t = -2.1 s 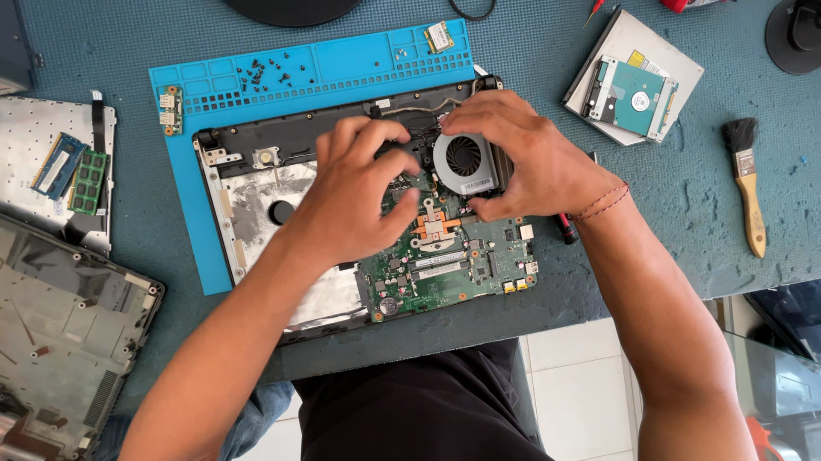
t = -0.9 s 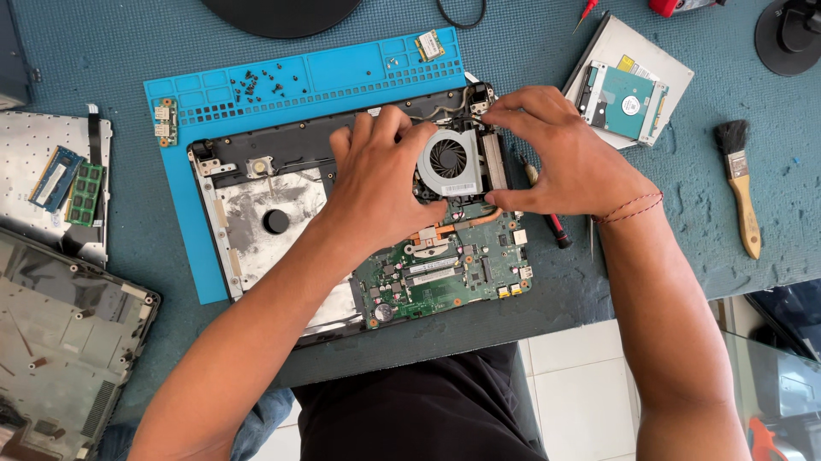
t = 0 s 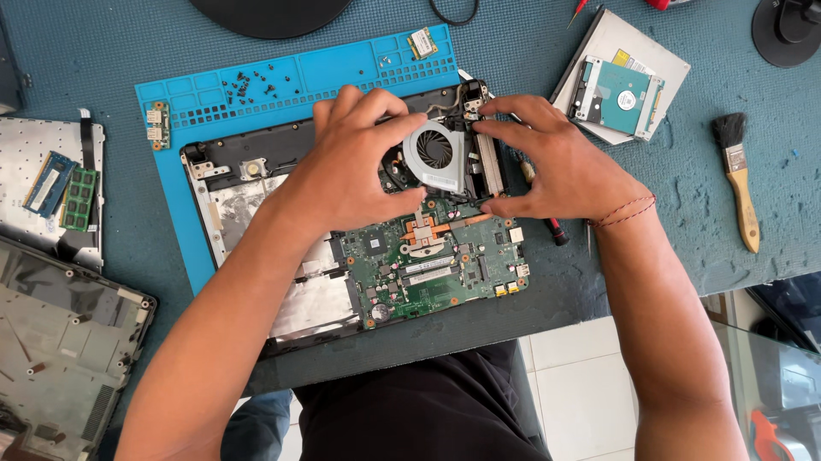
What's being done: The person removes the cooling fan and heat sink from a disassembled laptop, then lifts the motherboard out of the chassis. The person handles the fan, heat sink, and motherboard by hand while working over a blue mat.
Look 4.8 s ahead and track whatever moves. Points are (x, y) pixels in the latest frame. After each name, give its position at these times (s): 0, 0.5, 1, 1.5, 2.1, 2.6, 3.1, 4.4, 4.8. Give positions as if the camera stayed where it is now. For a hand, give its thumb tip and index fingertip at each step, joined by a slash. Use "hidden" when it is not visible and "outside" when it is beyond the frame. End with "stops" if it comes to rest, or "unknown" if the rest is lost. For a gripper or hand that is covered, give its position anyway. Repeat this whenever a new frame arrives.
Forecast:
silver and black cooling fan: (436, 154) (455, 161) (496, 119) (421, 211) (426, 230) (434, 235) (503, 107) (526, 24) (526, 24)
left hand: (422, 196)/(426, 121) (449, 186)/(433, 140) (397, 135)/(402, 121) (398, 218)/(402, 210) (400, 239)/(403, 218) (405, 239)/(408, 210) (420, 205)/(421, 207) (418, 270)/(409, 250) (419, 287)/(416, 255)
right hand: (484, 208)/(476, 127) (470, 178)/(474, 166) (520, 135)/(537, 117) (453, 229)/(449, 227) (437, 261)/(474, 192) (426, 267)/(443, 190) (471, 148)/(530, 76) (506, 197)/(530, 161) (490, 222)/(501, 202)

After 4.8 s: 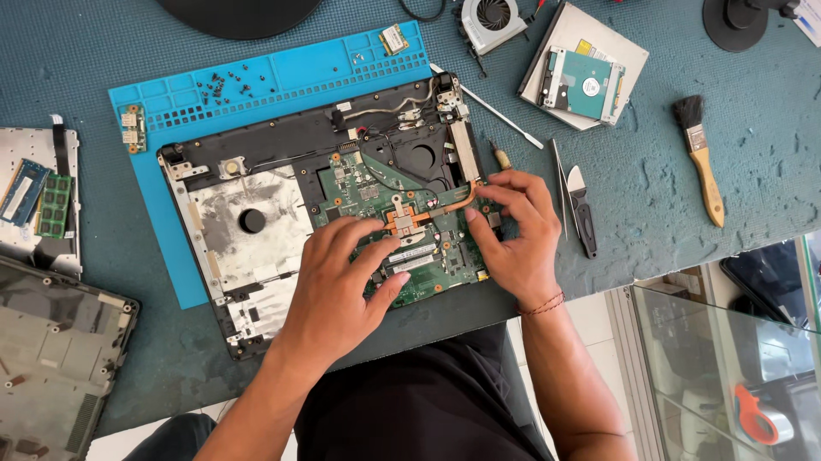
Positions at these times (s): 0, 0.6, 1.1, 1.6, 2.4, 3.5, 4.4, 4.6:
thin black wire: (389, 184) (386, 184) (387, 184) (381, 176) (377, 159) (373, 134) (339, 76) (340, 78)
left hand: (403, 274)/(398, 243) (398, 269)/(393, 238) (395, 270)/(386, 241) (423, 229)/(418, 212) (426, 221)/(418, 216) (357, 152)/(358, 134) (301, 113)/(314, 90) (301, 109)/(316, 86)
right hand: (468, 207)/(477, 187) (441, 194)/(442, 187) (442, 194)/(443, 196) (446, 198)/(449, 195) (459, 197)/(464, 193) (403, 154)/(404, 155) (500, 93)/(499, 84) (493, 99)/(492, 90)

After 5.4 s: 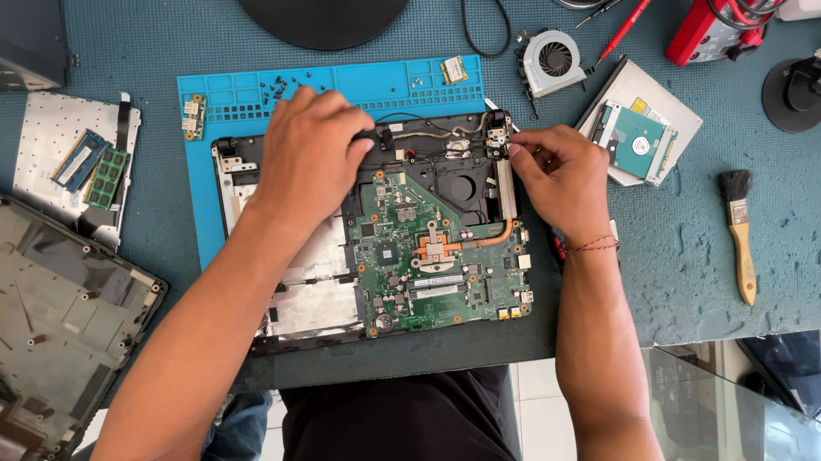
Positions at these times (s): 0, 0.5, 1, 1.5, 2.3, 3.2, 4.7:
thin black wire: (395, 114) (431, 122) hidden hidden (411, 115) (381, 124) (381, 124)
left hand: (365, 140)/(371, 131) (424, 163)/(419, 159) (436, 145)/(426, 151) (430, 157)/(434, 149) (416, 173)/(419, 158) (257, 285)/(243, 259) (390, 334)/(357, 283)
right hand: (517, 148)/(515, 137) (509, 149)/(516, 141) (534, 136)/(526, 134) (528, 153)/(522, 141) (554, 132)/(555, 121) (501, 216)/(518, 207) (544, 247)/(527, 242)

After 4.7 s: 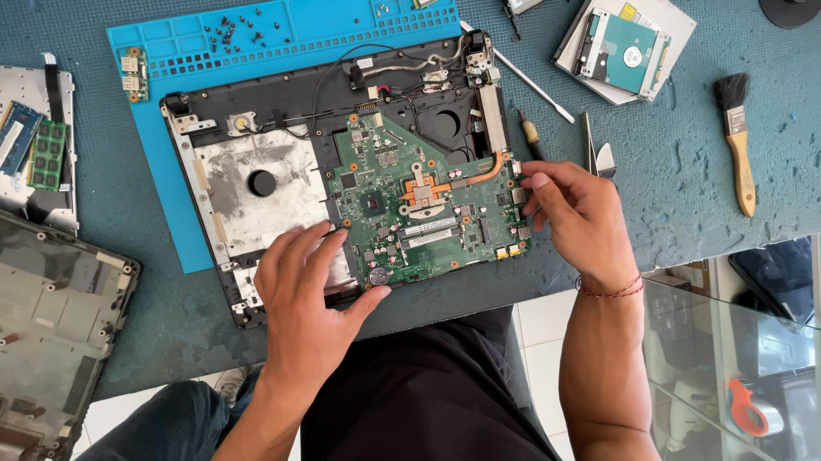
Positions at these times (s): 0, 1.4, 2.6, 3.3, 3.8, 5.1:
left hand: (385, 286)/(343, 236) (381, 284)/(348, 268) (379, 280)/(354, 268) (373, 274)/(349, 267) (377, 296)/(350, 250) (379, 295)/(343, 250)
right hand: (538, 176)/(519, 174) (510, 187)/(524, 169) (508, 187)/(517, 168) (506, 187)/(516, 168) (508, 190)/(518, 171) (525, 185)/(528, 155)

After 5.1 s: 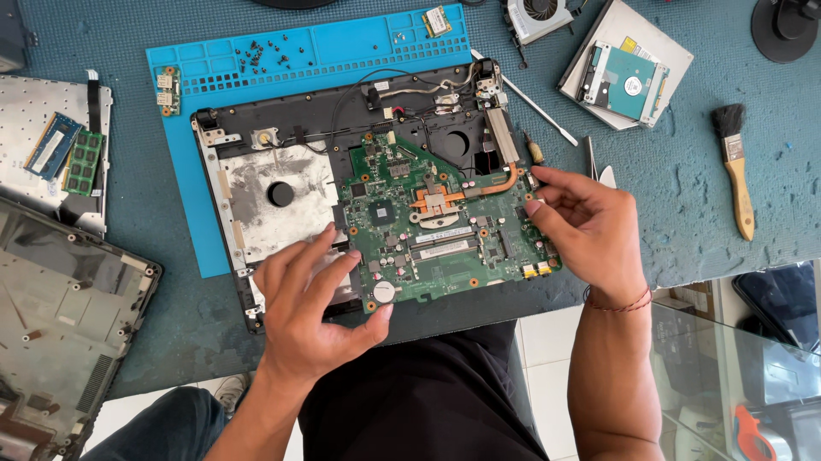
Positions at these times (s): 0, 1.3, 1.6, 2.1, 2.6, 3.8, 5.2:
green motherboard with copper heat sink: (439, 218) (438, 220) (439, 218) (443, 219) (442, 213) (457, 201) (423, 225)
left hand: (389, 302)/(356, 257) (394, 314)/(366, 272) (366, 313)/(333, 266) (367, 315)/(350, 273) (404, 339)/(381, 280) (360, 316)/(407, 247) (359, 268)/(337, 219)
right hand: (530, 202)/(533, 174) (521, 217)/(530, 181) (523, 216)/(532, 178) (523, 214)/(527, 176) (512, 217)/(508, 203) (480, 272)/(495, 214) (463, 289)/(492, 228)

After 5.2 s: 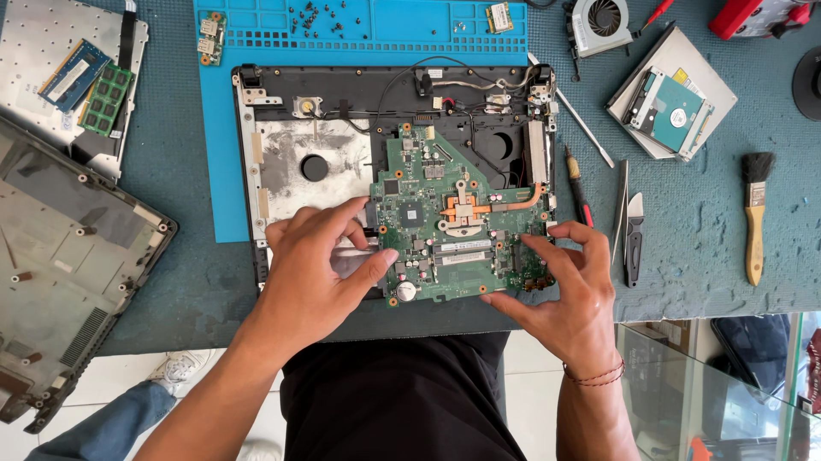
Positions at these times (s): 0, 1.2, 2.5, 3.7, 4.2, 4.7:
left hand: (392, 258)/(373, 204) (389, 242)/(370, 195) (391, 233)/(372, 201) (393, 231)/(374, 198) (427, 292)/(402, 198) (415, 301)/(412, 239)
right hand: (486, 293)/(526, 237) (492, 282)/(521, 246) (489, 282)/(534, 233) (494, 285)/(537, 234) (527, 259)/(558, 220) (523, 261)/(560, 216)

